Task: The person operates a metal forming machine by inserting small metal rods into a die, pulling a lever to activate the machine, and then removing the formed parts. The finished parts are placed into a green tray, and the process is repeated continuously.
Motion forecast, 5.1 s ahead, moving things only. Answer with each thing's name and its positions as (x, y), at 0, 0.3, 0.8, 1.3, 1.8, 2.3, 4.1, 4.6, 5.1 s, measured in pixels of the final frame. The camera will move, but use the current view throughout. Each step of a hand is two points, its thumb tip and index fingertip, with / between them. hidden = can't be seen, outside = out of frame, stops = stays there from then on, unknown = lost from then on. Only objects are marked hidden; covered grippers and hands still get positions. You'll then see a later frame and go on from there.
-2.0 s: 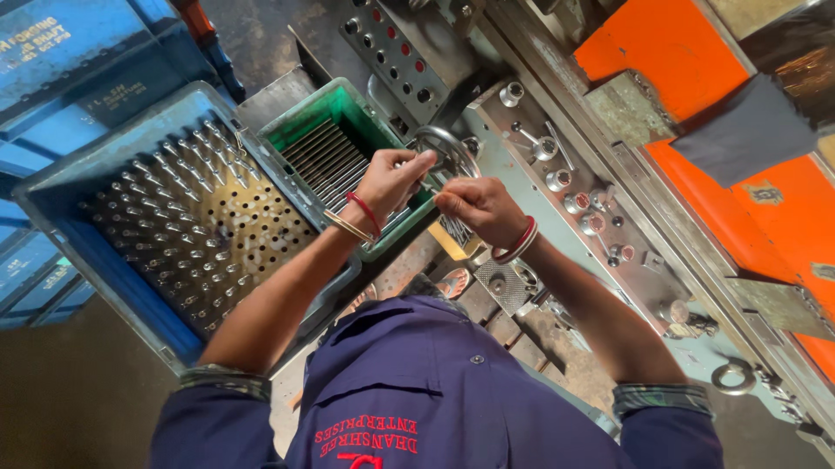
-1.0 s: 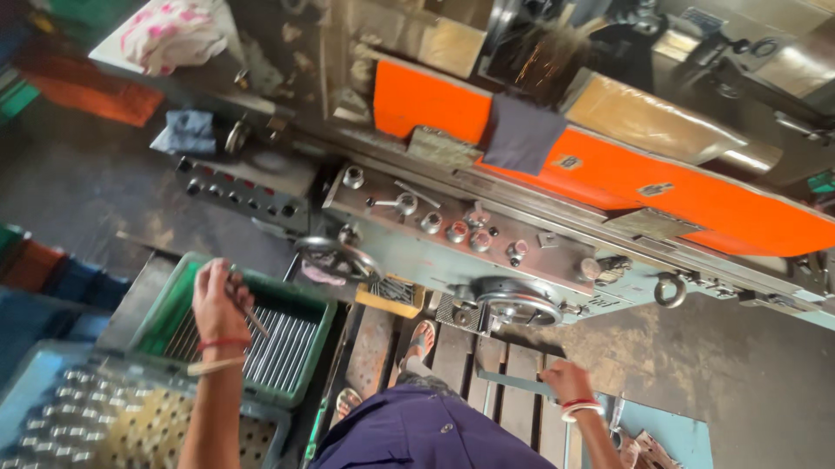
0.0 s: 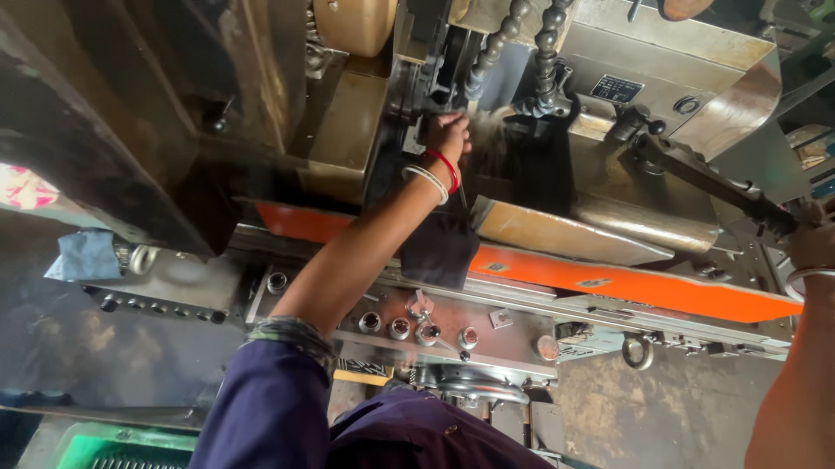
steel rod: hidden hidden hidden hidden (491, 176) (496, 171) hidden (489, 123) (486, 121)
steel rod: hidden hidden hidden hidden (502, 121) (501, 125) hidden (482, 134) (484, 131)
small metal clamp (driving dog): hidden hidden hidden hidden hidden (456, 121) (449, 147) (440, 135) (439, 134)
left hand: (468, 116)/(467, 113) (481, 151)/(478, 147) (486, 158)/(483, 157) (490, 172)/(490, 175) (493, 99)/(496, 116) (484, 88)/(486, 109) (470, 174)/(496, 141) (455, 108)/(451, 107) (452, 104)/(457, 103)
right hand: (798, 193)/(813, 214) (805, 199)/(803, 212) (799, 201)/(796, 206) (782, 199)/(779, 209) (803, 203)/(793, 207) (822, 220)/(818, 240) unknown

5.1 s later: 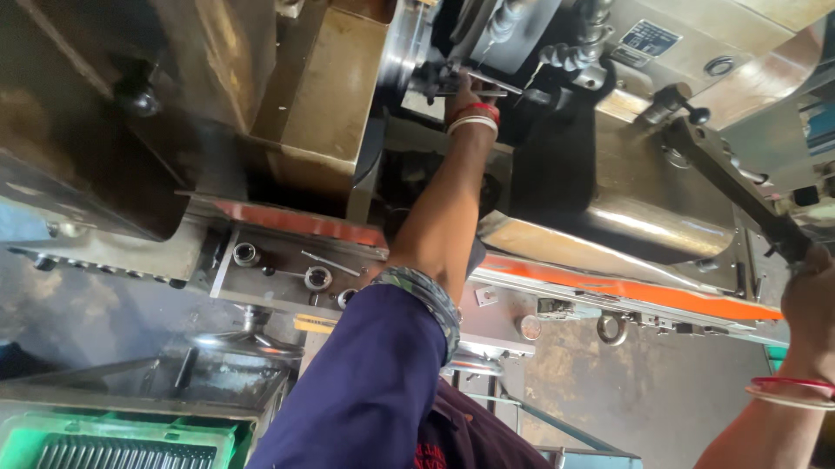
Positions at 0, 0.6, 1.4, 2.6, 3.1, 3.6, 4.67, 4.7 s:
steel rod: (493, 82) (492, 84) (491, 82) (461, 110) hidden hidden hidden hidden
steel rod: (489, 94) (485, 94) (482, 95) hidden hidden hidden outside outside
small metal clamp (driving dog): (454, 68) (453, 68) (455, 67) (395, 92) hidden hidden hidden hidden
small metal clamp (driving dog): (437, 91) (431, 95) (432, 96) (376, 109) (114, 344) (87, 404) hidden hidden
hex key: hidden hidden hidden hidden (223, 334) (127, 391) outside outside
left hand: (456, 56)/(461, 54) (451, 59)/(455, 55) (451, 61)/(453, 55) (391, 127)/(367, 90) (114, 314)/(135, 327) (85, 380)/(108, 388) outside outside

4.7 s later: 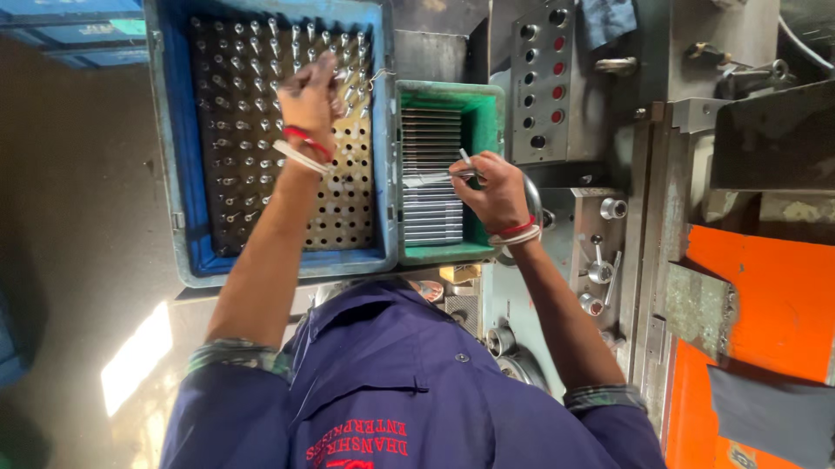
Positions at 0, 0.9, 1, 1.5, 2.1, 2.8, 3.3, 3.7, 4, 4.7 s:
steel rod: hidden hidden hidden (458, 173) (457, 255) (414, 247) (400, 209) (391, 183) (500, 184) (826, 392)
small metal clamp (driving dog): hidden hidden hidden (427, 128) (488, 191) (479, 212) (517, 220) (403, 164) (535, 158) hidden
hex key: (466, 156) (434, 201) (452, 194) hidden hidden (516, 245) (522, 258) hidden hidden hidden
left hand: (333, 62)/(338, 80) (355, 100)/(347, 98) (370, 96)/(351, 92) (433, 117)/(418, 145) (514, 189)/(509, 192) (507, 227)/(486, 239) (543, 232)/(529, 241) (421, 141)/(419, 151) (556, 150)/(555, 154) outside
right hand: (455, 182)/(455, 172) (428, 206)/(434, 204) (441, 198)/(447, 192) (477, 201)/(482, 215) (476, 259)/(491, 260) (493, 270)/(500, 268) (512, 275)/(514, 306) (485, 372)/(481, 383) outside outside

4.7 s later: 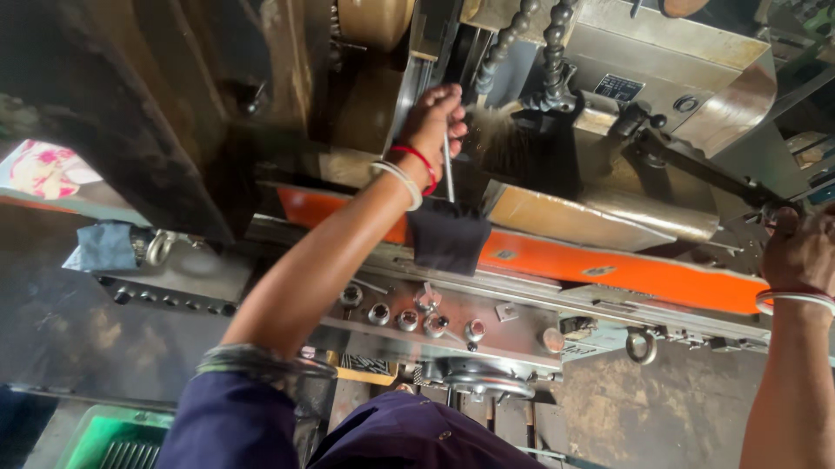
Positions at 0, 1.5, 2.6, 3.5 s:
steel rod: (447, 169) hidden (512, 157) (500, 167)
long dark machine lever: (711, 173) (716, 178) (719, 178) (727, 184)
left hand: (458, 92)/(456, 91) (510, 166)/(511, 168) (486, 89)/(494, 102) (484, 89)/(488, 106)
right hand: (782, 212)/(807, 210) (787, 199)/(783, 200) (809, 203)/(802, 211) (820, 211)/(814, 232)

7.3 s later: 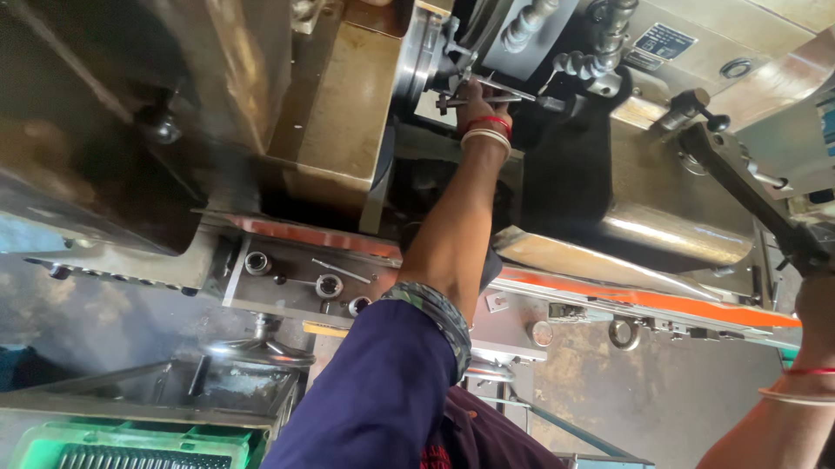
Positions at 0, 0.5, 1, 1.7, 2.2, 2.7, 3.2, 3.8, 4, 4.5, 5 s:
steel rod: (496, 100) hidden hidden hidden hidden outside hidden hidden hidden hidden hidden
small metal clamp (driving dog): (450, 103) (389, 130) (272, 183) (63, 424) (96, 455) hidden hidden outside outside outside outside
hex key: hidden hidden hidden (109, 400) outside outside outside outside outside outside outside
left hand: (465, 65)/(463, 63) (509, 80)/(506, 60) (306, 212)/(283, 170) (62, 392)/(88, 405) (99, 453)/(111, 465) outside outside outside outside outside outside

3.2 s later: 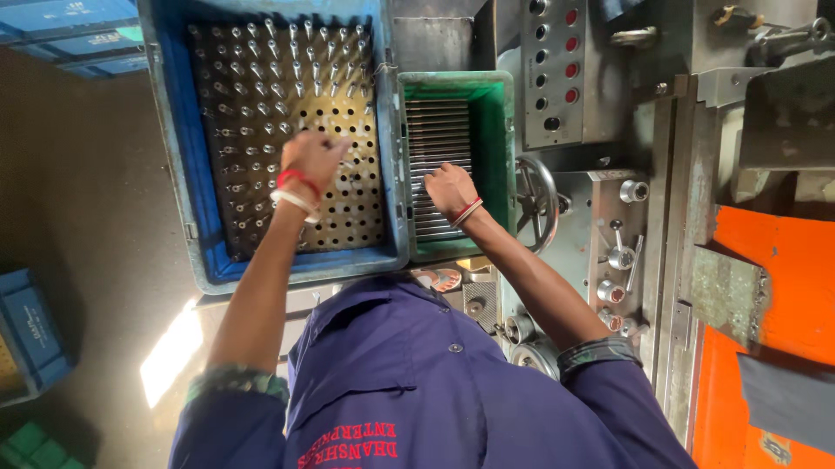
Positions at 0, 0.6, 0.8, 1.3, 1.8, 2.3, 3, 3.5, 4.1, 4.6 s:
steel rod: hidden hidden (426, 144) (514, 195) (500, 226) (485, 258) (422, 217) (390, 197) (506, 180) hidden
small metal clamp (driving dog): hidden (371, 106) (401, 123) (478, 165) (552, 199) (554, 209) (566, 178) (409, 158) (552, 143) outside
hex key: (470, 152) (463, 146) (451, 151) (555, 216) (584, 240) (623, 244) (597, 229) hidden hidden hidden
left hand: (353, 137)/(338, 146) (387, 111)/(368, 115) (405, 122)/(395, 143) (486, 143)/(489, 156) (589, 194)/(565, 197) (583, 209)/(566, 222) (589, 168)/(583, 180) (422, 135)/(426, 135) (575, 142)/(571, 148) outside
right hand: (427, 180)/(429, 181) (455, 165)/(460, 155) (445, 177)/(449, 160) (546, 231)/(556, 233) (574, 259)/(569, 259) (592, 271)/(598, 261) (598, 254)/(587, 283) (530, 380)/(516, 385) (520, 434)/(525, 438) outside

